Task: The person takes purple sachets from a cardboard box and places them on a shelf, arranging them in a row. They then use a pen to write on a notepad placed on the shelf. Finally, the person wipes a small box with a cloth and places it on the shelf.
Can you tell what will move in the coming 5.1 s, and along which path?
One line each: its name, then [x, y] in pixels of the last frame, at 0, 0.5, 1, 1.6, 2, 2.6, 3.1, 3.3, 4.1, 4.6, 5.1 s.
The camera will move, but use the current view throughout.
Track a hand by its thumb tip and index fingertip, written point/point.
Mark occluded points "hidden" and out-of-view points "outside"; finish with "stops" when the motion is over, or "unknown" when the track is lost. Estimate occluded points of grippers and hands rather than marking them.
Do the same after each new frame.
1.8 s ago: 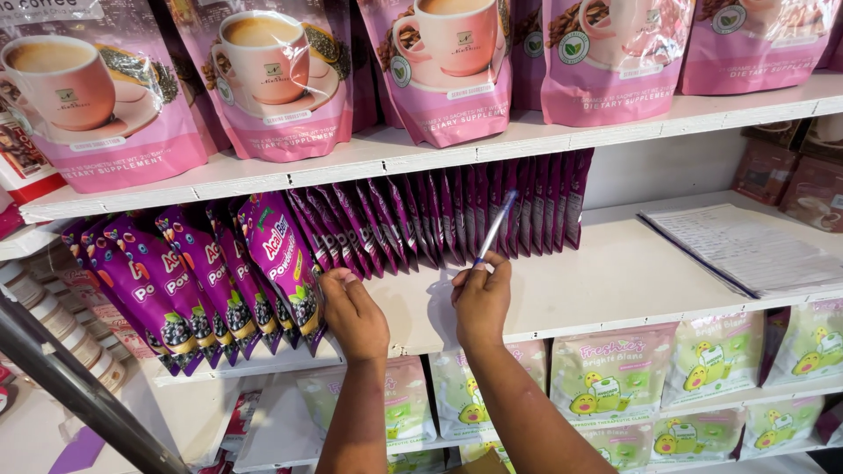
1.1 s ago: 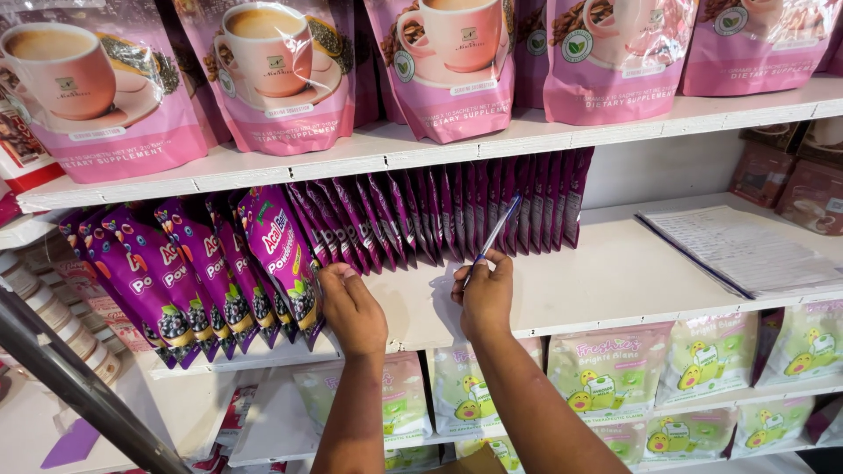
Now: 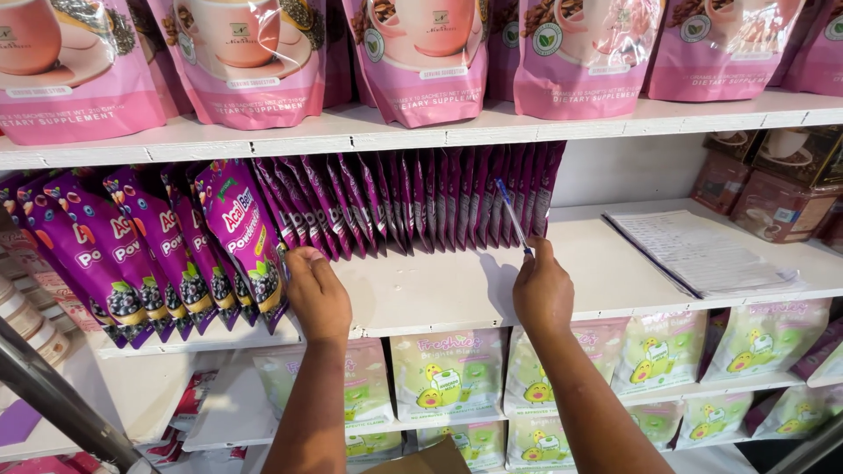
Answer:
blue and clear ballpoint pen: [516, 224] [529, 224] [536, 223] [544, 225] [560, 231] [717, 210] [732, 205] [728, 207] [744, 197] [721, 213] [714, 218]
left hand: [315, 256]/[315, 256] [311, 255]/[312, 257] [312, 255]/[314, 258] [314, 256]/[316, 258] [313, 259]/[314, 261] [487, 263]/[482, 254] [702, 281]/[682, 241] [701, 290]/[680, 251] [700, 261]/[658, 223] [683, 277]/[645, 235] [681, 278]/[641, 234]
right hand: [528, 259]/[531, 242] [533, 260]/[537, 246] [538, 259]/[545, 246] [547, 257]/[552, 249] [560, 255]/[559, 248] [664, 224]/[669, 217] [693, 236]/[695, 225] [689, 242]/[691, 235] [698, 229]/[710, 227] [676, 246]/[693, 245] [672, 249]/[690, 247]

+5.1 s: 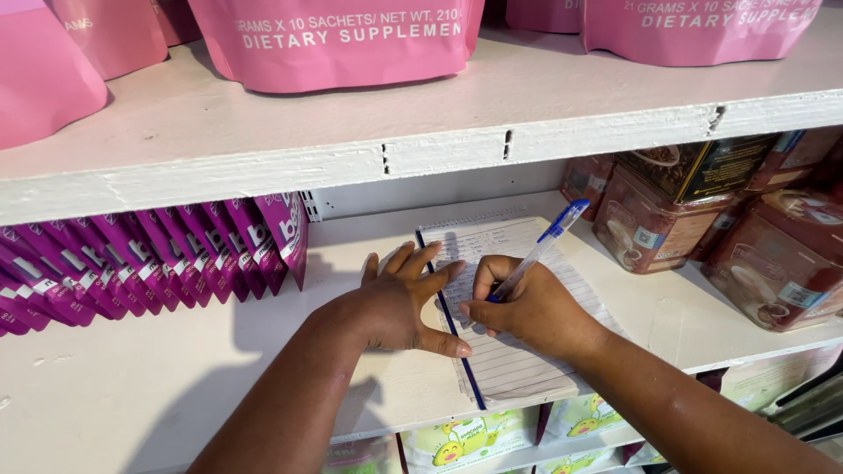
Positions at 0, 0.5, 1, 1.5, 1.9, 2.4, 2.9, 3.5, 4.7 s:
blue and clear ballpoint pen: [527, 262] [529, 259] [529, 256] [533, 255] [534, 255] [534, 253] [534, 252] [534, 251] [550, 240]
right hand: [462, 312]/[487, 310] [463, 306]/[487, 305] [467, 307]/[488, 306] [470, 304]/[492, 304] [473, 303]/[494, 303] [472, 305]/[495, 305] [475, 304]/[497, 303] [477, 302]/[496, 302] [497, 285]/[514, 286]

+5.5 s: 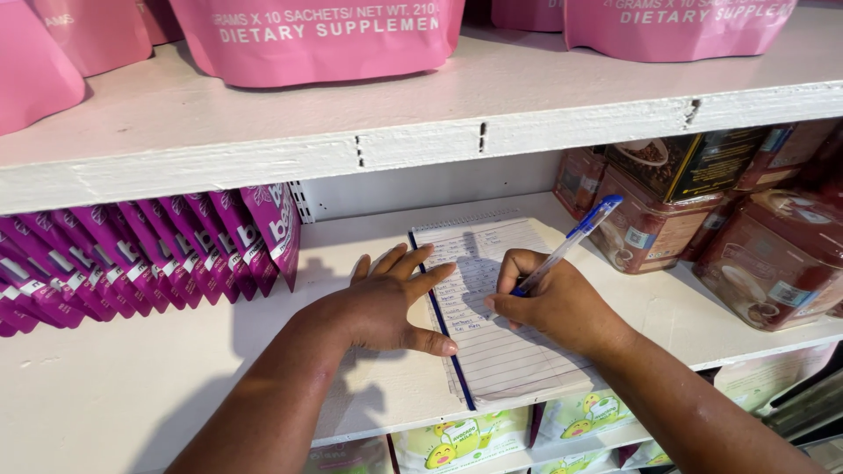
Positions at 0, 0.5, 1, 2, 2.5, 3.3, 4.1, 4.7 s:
blue and clear ballpoint pen: [556, 257] [555, 255] [555, 253] [555, 251] [555, 250] [565, 246] [380, 288] outside
left hand: [452, 358]/[448, 267] [452, 355]/[450, 266] [452, 356]/[449, 266] [452, 354]/[449, 267] [452, 353]/[450, 267] [450, 354]/[448, 267] [323, 319]/[311, 317] outside
right hand: [488, 304]/[511, 303] [490, 301]/[511, 302] [490, 298]/[512, 301] [494, 296]/[515, 300] [496, 295]/[517, 299] [509, 294]/[525, 294] [394, 331]/[395, 302] [20, 448]/[43, 415]

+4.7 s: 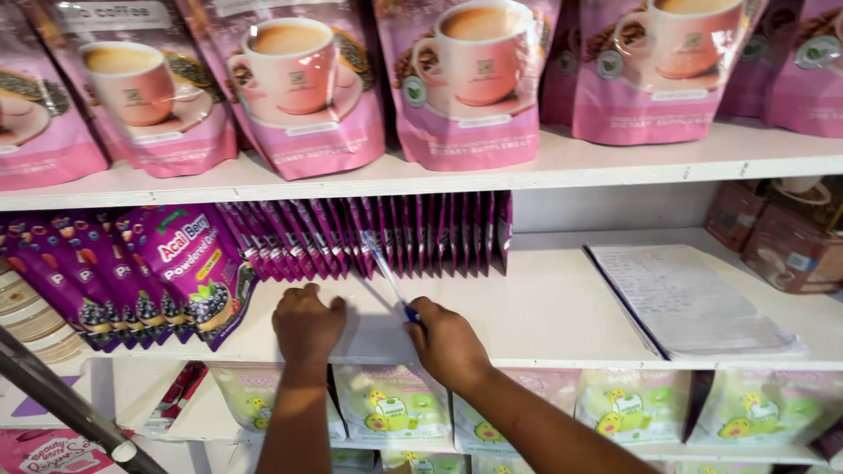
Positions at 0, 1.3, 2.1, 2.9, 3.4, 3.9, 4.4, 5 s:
blue and clear ballpoint pen: [391, 278] [394, 265] [238, 288] [247, 274] [248, 273] [267, 265] [278, 254] [297, 252]
left hand: [337, 303]/[318, 290] [316, 303]/[309, 304] [238, 325]/[224, 303] [241, 329]/[229, 311] [244, 330]/[235, 317] [244, 331]/[232, 313] [245, 331]/[234, 313] [252, 332]/[238, 314]
right hand: [406, 330]/[412, 316] [388, 312]/[401, 306] [259, 325]/[274, 314] [260, 314]/[275, 307] [262, 313]/[277, 302] [272, 307]/[287, 301] [273, 301]/[291, 306] [285, 295]/[302, 299]

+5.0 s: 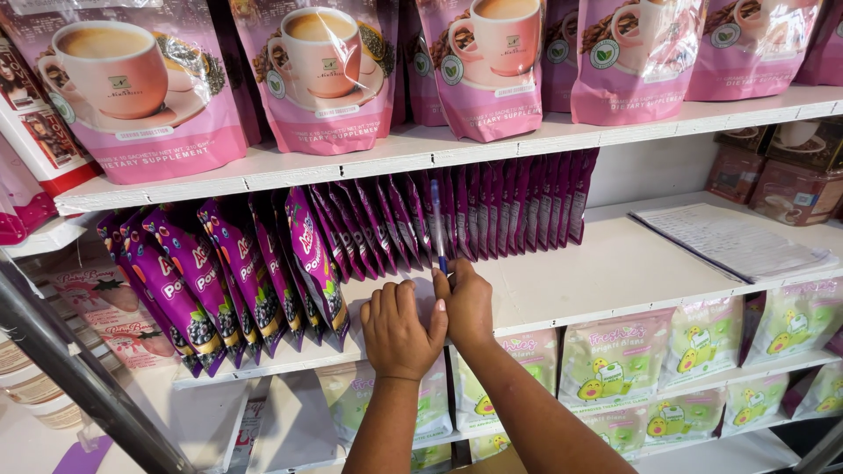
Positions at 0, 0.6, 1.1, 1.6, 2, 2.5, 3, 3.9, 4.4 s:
blue and clear ballpoint pen: [439, 229] [452, 226] [458, 225] [479, 222] [482, 222] [496, 224] [504, 222] [513, 230] [518, 232]
right hand: [434, 271]/[446, 274] [444, 265]/[452, 270] [446, 264]/[454, 270] [458, 258]/[462, 268] [461, 257]/[464, 270] [473, 253]/[469, 265] [478, 251]/[475, 261] [488, 248]/[485, 258] [494, 248]/[491, 256]

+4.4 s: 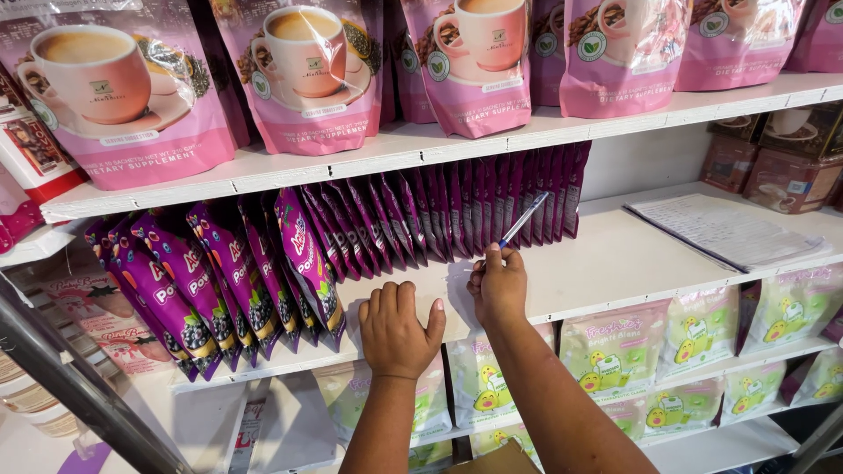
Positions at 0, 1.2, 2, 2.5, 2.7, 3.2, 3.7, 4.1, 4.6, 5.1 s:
blue and clear ballpoint pen: [515, 228] [537, 230] [753, 197] [800, 182] [784, 185] [787, 190] [788, 186] stops
left hand: [440, 301]/[413, 294] [439, 302]/[414, 295] [431, 283]/[426, 296] [718, 246]/[683, 217] [734, 261]/[689, 224] [737, 262]/[684, 229] stops
right hand: [491, 244]/[488, 252] [518, 238]/[511, 240] [701, 220]/[704, 220] [756, 214]/[767, 209] [743, 220]/[757, 215] [747, 228]/[759, 223] [748, 224]/[760, 220] [753, 226]/[763, 220] stops

